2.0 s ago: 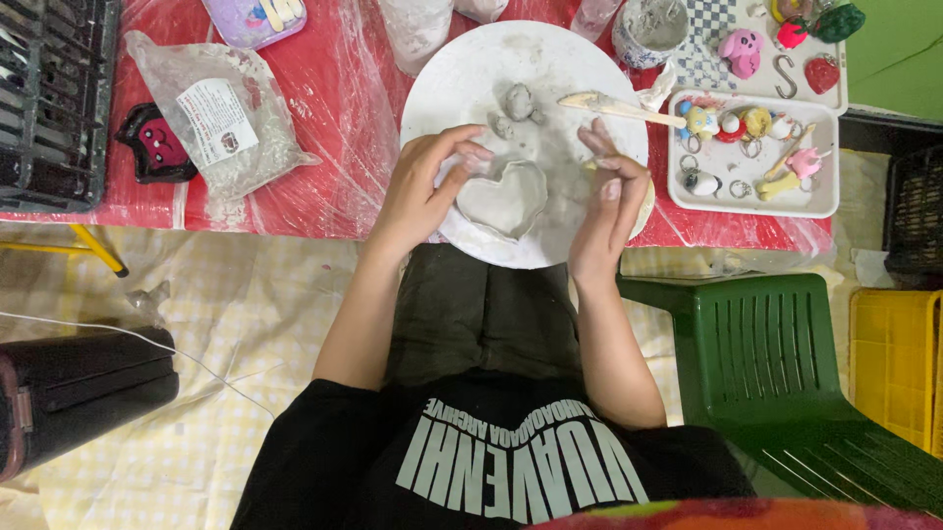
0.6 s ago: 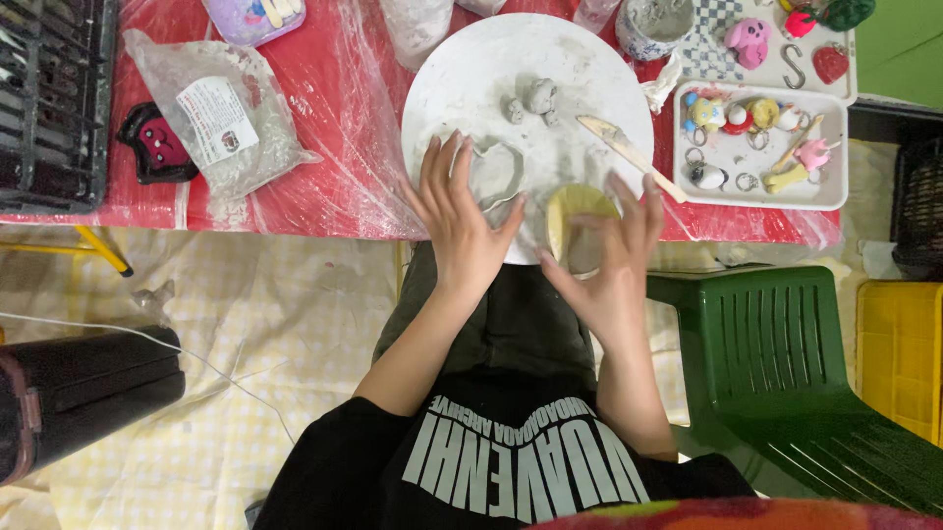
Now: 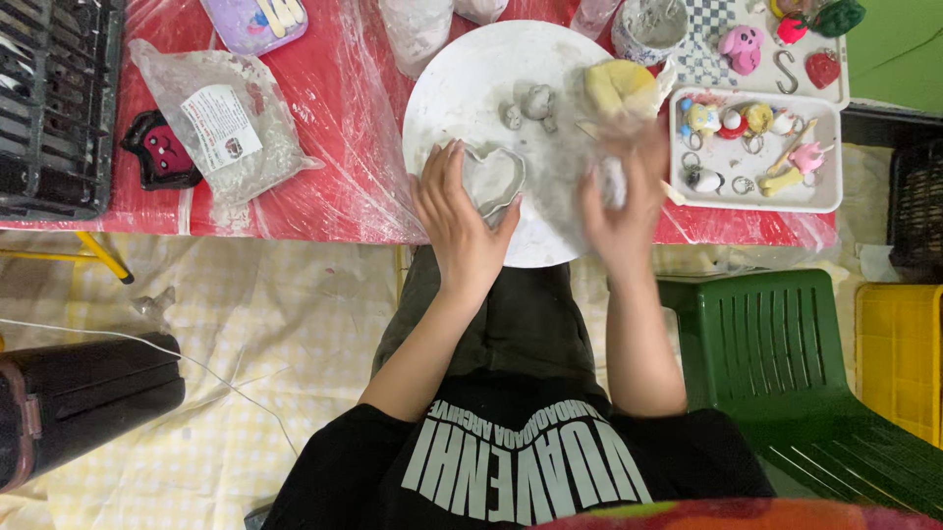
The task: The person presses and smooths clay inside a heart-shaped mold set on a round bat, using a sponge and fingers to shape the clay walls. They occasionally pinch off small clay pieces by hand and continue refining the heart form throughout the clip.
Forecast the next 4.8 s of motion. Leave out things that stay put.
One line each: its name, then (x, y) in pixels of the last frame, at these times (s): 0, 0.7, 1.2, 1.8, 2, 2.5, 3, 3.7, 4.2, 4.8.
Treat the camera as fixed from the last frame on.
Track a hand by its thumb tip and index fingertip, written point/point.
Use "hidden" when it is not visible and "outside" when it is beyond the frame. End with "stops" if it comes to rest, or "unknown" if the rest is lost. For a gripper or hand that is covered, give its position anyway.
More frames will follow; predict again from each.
left hand: (517, 197)/(455, 148) (516, 208)/(457, 154) (514, 217)/(457, 159) (510, 222)/(457, 163) (508, 217)/(456, 162) (508, 216)/(459, 162) (510, 219)/(501, 191) (513, 219)/(505, 186) (516, 214)/(508, 185) (518, 218)/(513, 182)
right hand: (591, 164)/(596, 139) (549, 218)/(566, 218) (539, 237)/(556, 237) (532, 243)/(551, 244) (539, 239)/(557, 242) (541, 228)/(560, 228) (540, 225)/(553, 220) (548, 221)/(562, 214) stops

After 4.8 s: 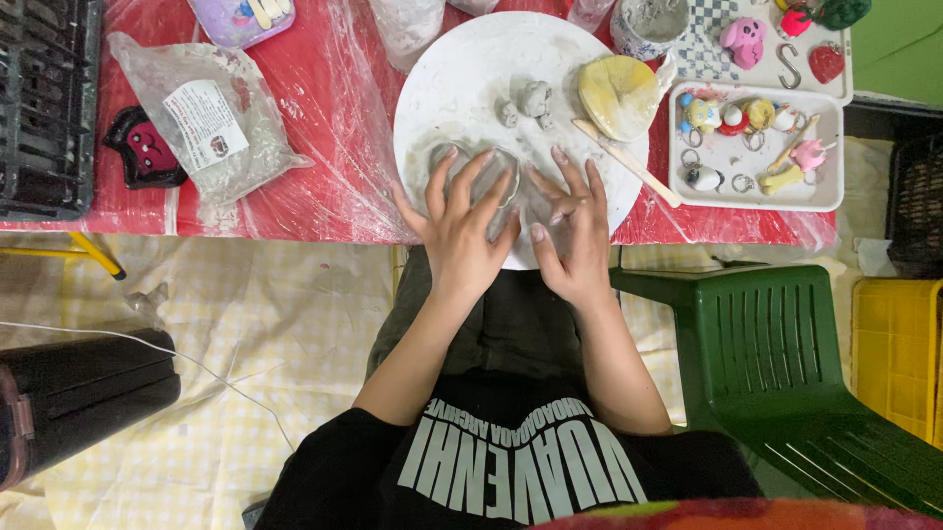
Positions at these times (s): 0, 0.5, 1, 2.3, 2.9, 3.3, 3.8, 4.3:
heart-shaped clay dish: (479, 177) (479, 178) (480, 176) (480, 161) (482, 176) (485, 186) (495, 187) (503, 190)
left hand: (514, 214)/(509, 177) (513, 214)/(495, 170) (505, 214)/(496, 190) (498, 208)/(491, 193) (500, 231)/(497, 208) (459, 214)/(453, 185) (465, 227)/(470, 213) (477, 229)/(478, 215)
right hand: (537, 218)/(557, 213) (534, 225)/(553, 219) (532, 230)/(552, 228) (520, 200)/(506, 188) (552, 223)/(563, 206) (563, 216)/(579, 203) (504, 245)/(500, 214) (507, 241)/(509, 232)

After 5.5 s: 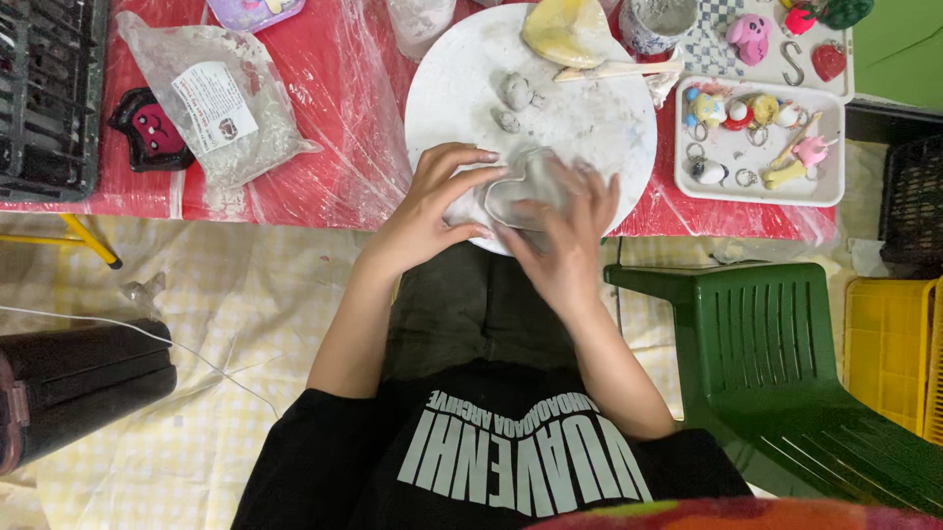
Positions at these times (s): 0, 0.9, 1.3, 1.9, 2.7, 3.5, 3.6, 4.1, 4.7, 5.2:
heart-shaped clay dish: (525, 190) (527, 193) (526, 193) (526, 192) (520, 191) (511, 188) (512, 187) (518, 187) (513, 191) (500, 172)
left hand: (487, 243)/(501, 172) (488, 244)/(497, 173) (486, 241)/(493, 170) (486, 240)/(491, 170) (496, 232)/(491, 150) (489, 226)/(488, 141) (491, 227)/(489, 140) (520, 176)/(525, 114) (499, 174)/(521, 117) (481, 146)/(516, 98)
right hand: (502, 230)/(522, 208) (535, 232)/(605, 185) (561, 237)/(624, 196) (547, 253)/(585, 240) (532, 254)/(570, 226) (538, 223)/(563, 210) (553, 207)/(578, 200) (552, 207)/(572, 180) (560, 238)/(601, 193) (544, 209)/(528, 192)

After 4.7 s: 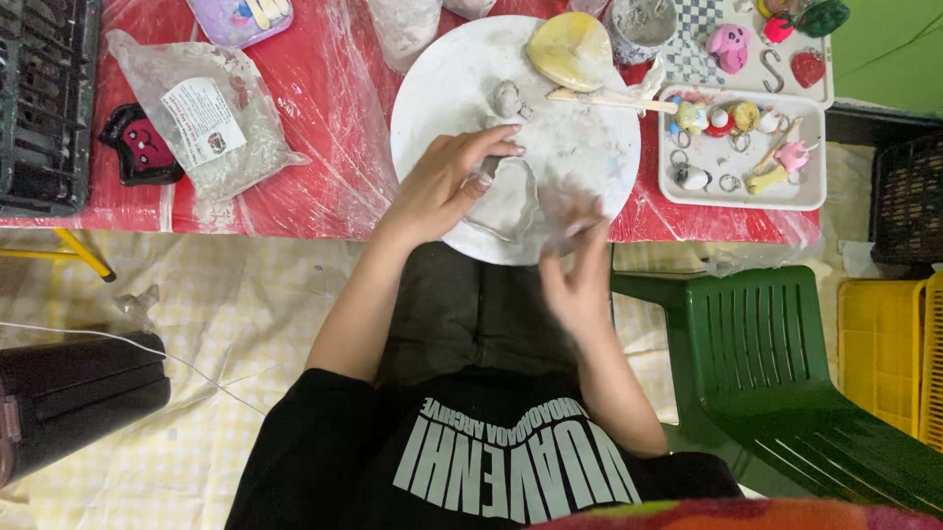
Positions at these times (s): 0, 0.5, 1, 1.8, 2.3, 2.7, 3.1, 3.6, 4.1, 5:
heart-shaped clay dish: (502, 199) (490, 180) (479, 177) (479, 184) (481, 185) (477, 185) (475, 183) (474, 182) (475, 181) (470, 170)
left hand: (488, 182)/(509, 126) (470, 155)/(504, 108) (475, 209)/(465, 182) (502, 218)/(489, 185) (506, 221)/(499, 193) (502, 221)/(496, 199) (505, 220)/(498, 192) (503, 224)/(496, 194) (504, 221)/(496, 188) (493, 209)/(491, 205)
right hand: (552, 245)/(591, 200) (534, 216)/(518, 200) (548, 198)/(541, 171) (545, 229)/(567, 224) (542, 233)/(559, 240) (539, 234)/(555, 246) (536, 232)/(551, 246) (531, 234)/(547, 244) (522, 236)/(543, 238) (510, 211)/(505, 192)

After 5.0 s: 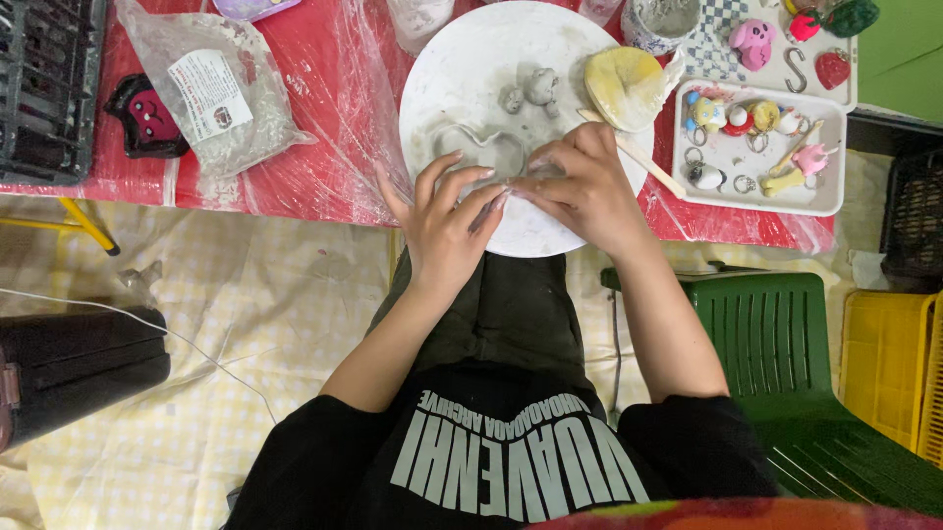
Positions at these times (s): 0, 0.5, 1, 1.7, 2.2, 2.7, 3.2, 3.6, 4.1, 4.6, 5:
left hand: (500, 200)/(498, 195) (493, 203)/(485, 197) (496, 191)/(490, 188) (503, 196)/(497, 195) (503, 196)/(496, 187) (496, 200)/(491, 189) (497, 195)/(493, 192) (504, 196)/(494, 177) (515, 182)/(511, 173) (502, 193)/(495, 182) (498, 197)/(491, 188)
right hand: (517, 203)/(513, 183) (513, 197)/(508, 181) (520, 193)/(515, 176) (541, 194)/(550, 179) (533, 210)/(543, 196) (520, 221)/(532, 213) (528, 212)/(542, 193) (537, 201)/(551, 179) (536, 209)/(552, 190) (535, 209)/(551, 198) (530, 214)/(548, 206)

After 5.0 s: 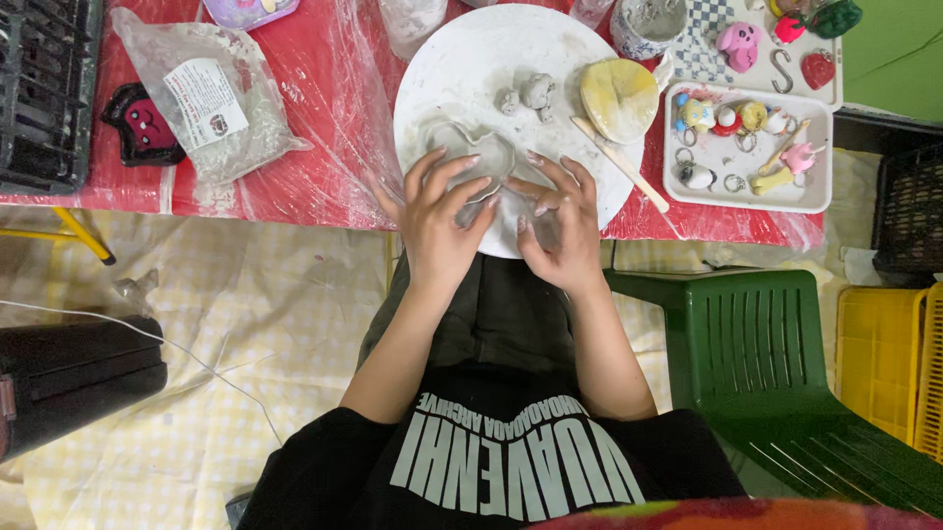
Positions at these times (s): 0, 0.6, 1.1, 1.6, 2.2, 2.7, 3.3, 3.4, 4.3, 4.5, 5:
heart-shaped clay dish: (470, 158) (472, 157) (472, 157) (469, 150) (467, 152) (466, 154) (467, 160) (466, 162) (494, 180) (505, 187) (536, 191)
left hand: (493, 200)/(486, 191) (478, 208)/(474, 201) (471, 214)/(465, 199) (447, 201)/(452, 183) (449, 201)/(451, 185) (453, 207)/(458, 183) (455, 222)/(462, 155) (454, 219)/(462, 159) (470, 227)/(473, 157) (489, 232)/(479, 160) (525, 257)/(498, 194)
right hand: (525, 216)/(542, 208) (518, 222)/(536, 214) (522, 219)/(539, 208) (475, 216)/(501, 196) (467, 202)/(496, 186) (478, 205)/(505, 186) (475, 205)/(502, 186) (480, 211)/(503, 189) (485, 226)/(503, 205) (520, 235)/(546, 239) (526, 273)/(555, 279)

